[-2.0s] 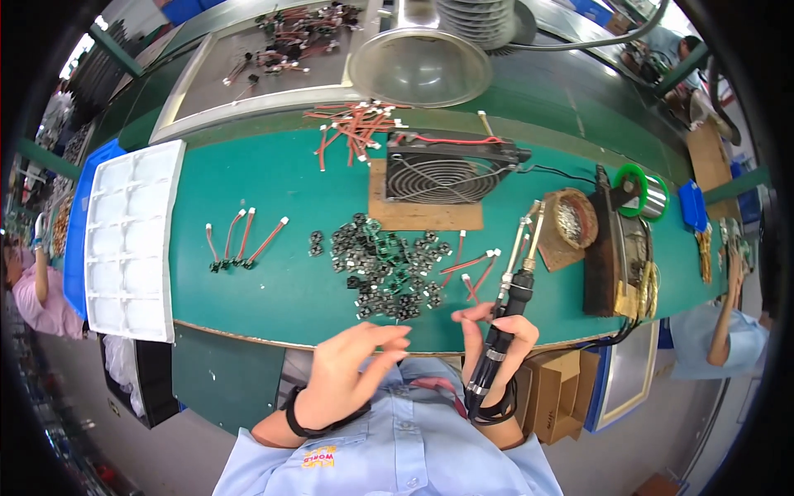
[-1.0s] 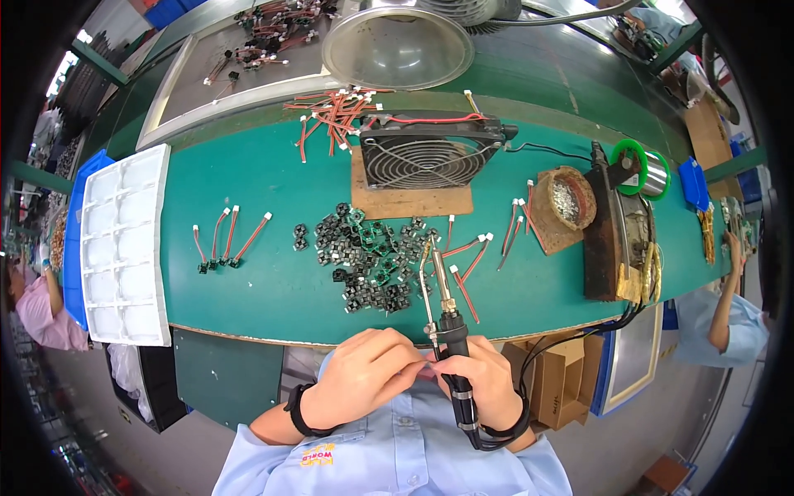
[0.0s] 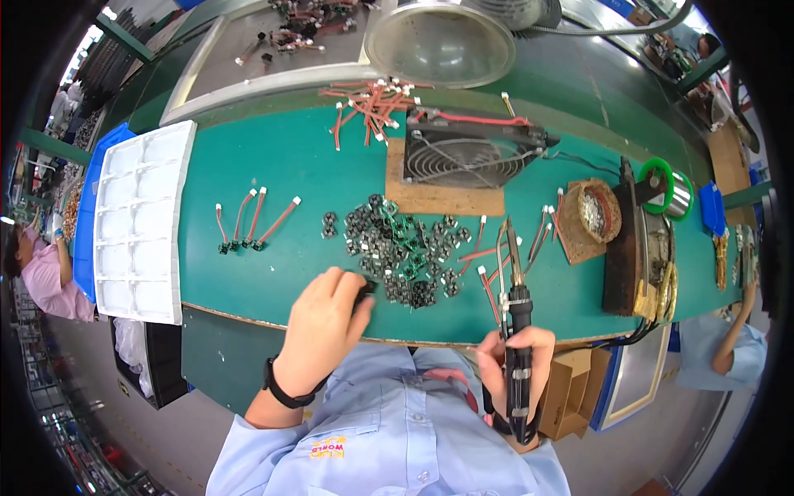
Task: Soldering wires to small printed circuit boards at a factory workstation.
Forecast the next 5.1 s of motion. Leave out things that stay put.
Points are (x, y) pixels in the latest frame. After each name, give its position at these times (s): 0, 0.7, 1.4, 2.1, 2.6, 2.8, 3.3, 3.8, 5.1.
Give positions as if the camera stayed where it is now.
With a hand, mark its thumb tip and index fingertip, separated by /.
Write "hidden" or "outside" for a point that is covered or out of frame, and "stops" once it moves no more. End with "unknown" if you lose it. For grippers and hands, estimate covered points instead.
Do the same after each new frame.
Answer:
black soldering iron with solder feeder: (519, 322) (508, 327) (469, 316) (467, 319) (470, 322) (471, 322) (472, 324) stops
small green and black circuit board: (367, 290) (408, 335) (408, 350) (410, 357) (412, 358) (411, 356) (413, 358) (415, 358) (422, 363)
red-black wire with white connector: (450, 365) (451, 362) (419, 354) (418, 360) (420, 363) (421, 363) (424, 365) (425, 363) (431, 367)
left hand: (373, 309)/(362, 289) (399, 339)/(407, 324) (393, 339)/(411, 329) (397, 345)/(415, 337) (400, 348)/(416, 336) (400, 350)/(416, 337) (403, 351)/(418, 338) (404, 352)/(419, 339) (411, 356)/(424, 346)
right hand: (475, 355)/(514, 337) (456, 364)/(499, 347) (419, 359)/(458, 337) (419, 367)/(452, 340) (424, 366)/(456, 344) (425, 365)/(463, 344) (426, 365)/(464, 344) (430, 366)/(461, 338) (434, 370)/(464, 341)

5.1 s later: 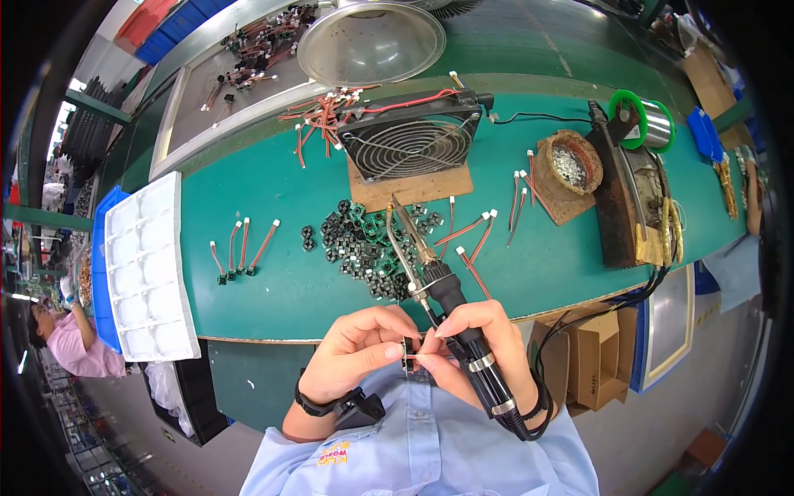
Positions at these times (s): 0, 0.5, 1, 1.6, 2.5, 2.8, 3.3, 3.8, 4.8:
black soldering iron with solder feeder: (455, 308) (465, 306) (545, 310) (474, 372) (475, 371) (475, 373) (474, 377) (475, 378) (514, 286)
small green and black circuit board: (408, 355) (410, 355) (394, 323) (391, 305) (392, 307) (394, 308) (393, 308) (393, 309) (367, 325)
red-black wire with white connector: (414, 357) (420, 355) (441, 305) (429, 277) (428, 276) (429, 278) (429, 276) (430, 277) (414, 299)
left hand: (396, 349)/(408, 337) (403, 358)/(411, 340) (394, 321)/(384, 309) (390, 307)/(381, 297) (394, 308)/(381, 301) (396, 310)/(383, 302) (395, 312)/(384, 302) (396, 313)/(384, 304) (361, 326)/(350, 311)
right hand: (421, 360)/(442, 326) (428, 354)/(450, 325) (485, 372)/(538, 319) (466, 400)/(469, 377) (467, 401)/(470, 378) (466, 400)/(469, 380) (467, 406)/(468, 385) (467, 409)/(472, 384) (505, 304)/(505, 291)

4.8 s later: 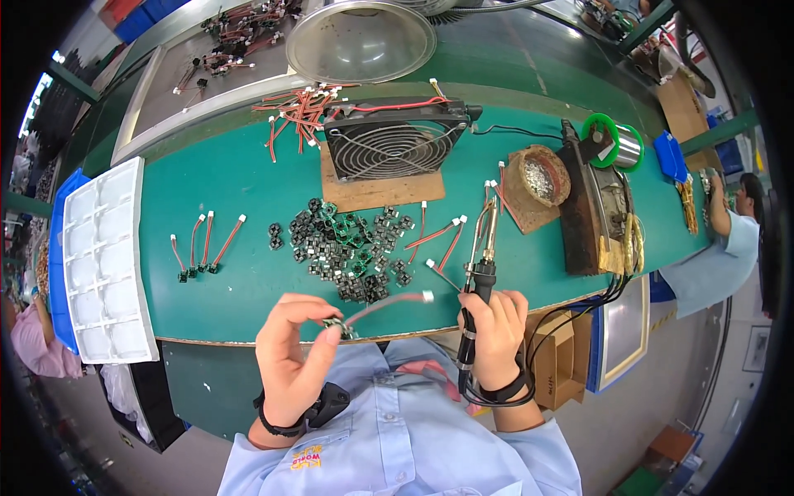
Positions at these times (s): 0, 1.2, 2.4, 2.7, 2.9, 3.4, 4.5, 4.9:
black soldering iron with solder feeder: (480, 290) (501, 287) (452, 307) (445, 311) (445, 312) (450, 311) stops
small green and black circuit board: (339, 327) (405, 365) (395, 337) stops
red-black wire with white connector: (387, 301) (443, 386) (417, 324) stops
red-black wire with white connector: (445, 279) (474, 345) (421, 363) (421, 362) (423, 362) (434, 359) (441, 356) (440, 353)
left hand: (333, 329)/(322, 314) (402, 361)/(416, 355) (379, 323)/(395, 306) (376, 328)/(397, 316) (376, 329)/(396, 316) (376, 328)/(393, 308) stops
right hand: (470, 308)/(472, 295) (447, 347)/(493, 308) (412, 360)/(444, 320) (407, 367)/(432, 326) (407, 369)/(433, 328) (411, 368)/(438, 330) (406, 360)/(444, 325) (406, 360)/(443, 321)

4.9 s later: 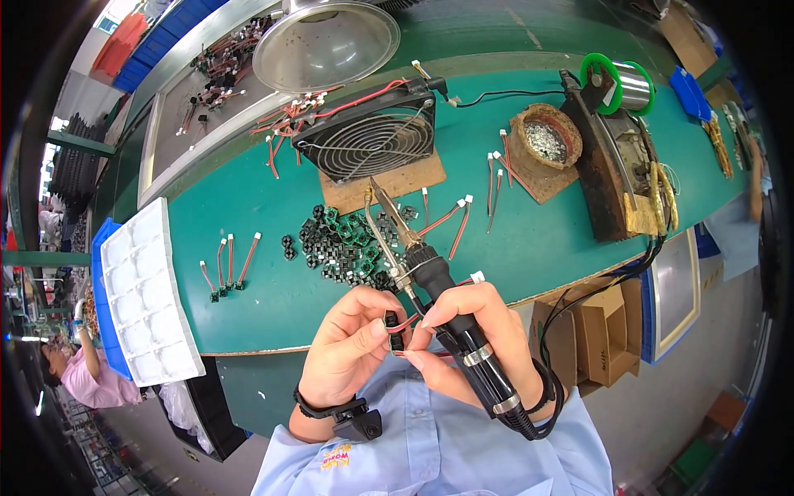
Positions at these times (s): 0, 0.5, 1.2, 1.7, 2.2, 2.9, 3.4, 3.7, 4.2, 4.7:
black soldering iron with solder feeder: (448, 300) (448, 297) (448, 300) (446, 302) (449, 301) (452, 300) (453, 298) (462, 296) (533, 308) (472, 367)
small green and black circuit board: (395, 332) (396, 331) (398, 333) (398, 336) (397, 338) (395, 339) (394, 338) (394, 340) (348, 294) (360, 294)
red-black wire with white connector: (417, 316) (417, 316) (416, 323) (416, 326) (417, 328) (418, 324) (419, 324) (418, 317) (350, 264) (359, 263)
red-black wire with white connector: (407, 353) (409, 350) (410, 352) (410, 353) (413, 355) (413, 354) (413, 354) (416, 351) (404, 278) (411, 276)
left hand: (376, 324)/(389, 303) (378, 326)/(390, 304) (381, 330)/(392, 306) (383, 336)/(393, 310) (384, 339)/(393, 311) (384, 346)/(393, 311) (387, 344)/(392, 321) (391, 346)/(392, 330) (368, 297)/(360, 292) (375, 297)/(366, 292)
right hand: (409, 356)/(434, 315) (410, 354)/(435, 312) (423, 353)/(429, 308) (421, 353)/(428, 308) (421, 357)/(433, 309) (423, 356)/(433, 306) (422, 357)/(438, 307) (425, 353)/(447, 305) (499, 376)/(549, 313) (465, 399)/(467, 376)

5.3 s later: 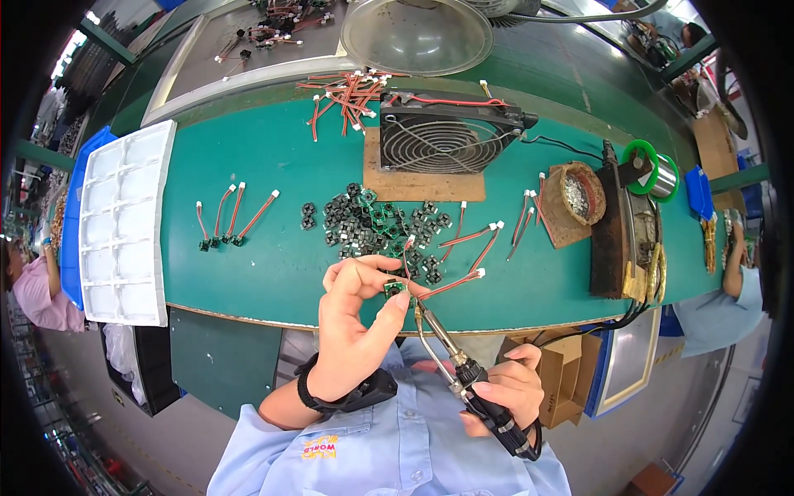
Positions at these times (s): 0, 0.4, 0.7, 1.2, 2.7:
black soldering iron with solder feeder: (473, 379) (467, 381) (466, 384) (464, 388) (560, 290)
small green and black circuit board: (397, 290) (399, 292) (397, 293) (398, 293) (242, 243)
red-black wire with white connector: (406, 259) (405, 259) (404, 257) (406, 257) (245, 212)
red-black wire with white connector: (449, 285) (451, 284) (452, 282) (455, 281) (272, 227)
left hand: (399, 296)/(390, 289) (400, 298)/(391, 289) (400, 299)/(391, 290) (400, 298)/(388, 291) (423, 348)/(435, 296)
right hand: (455, 406)/(473, 385) (450, 407)/(463, 390) (446, 410)/(459, 395) (450, 410)/(453, 398) (533, 283)/(548, 283)

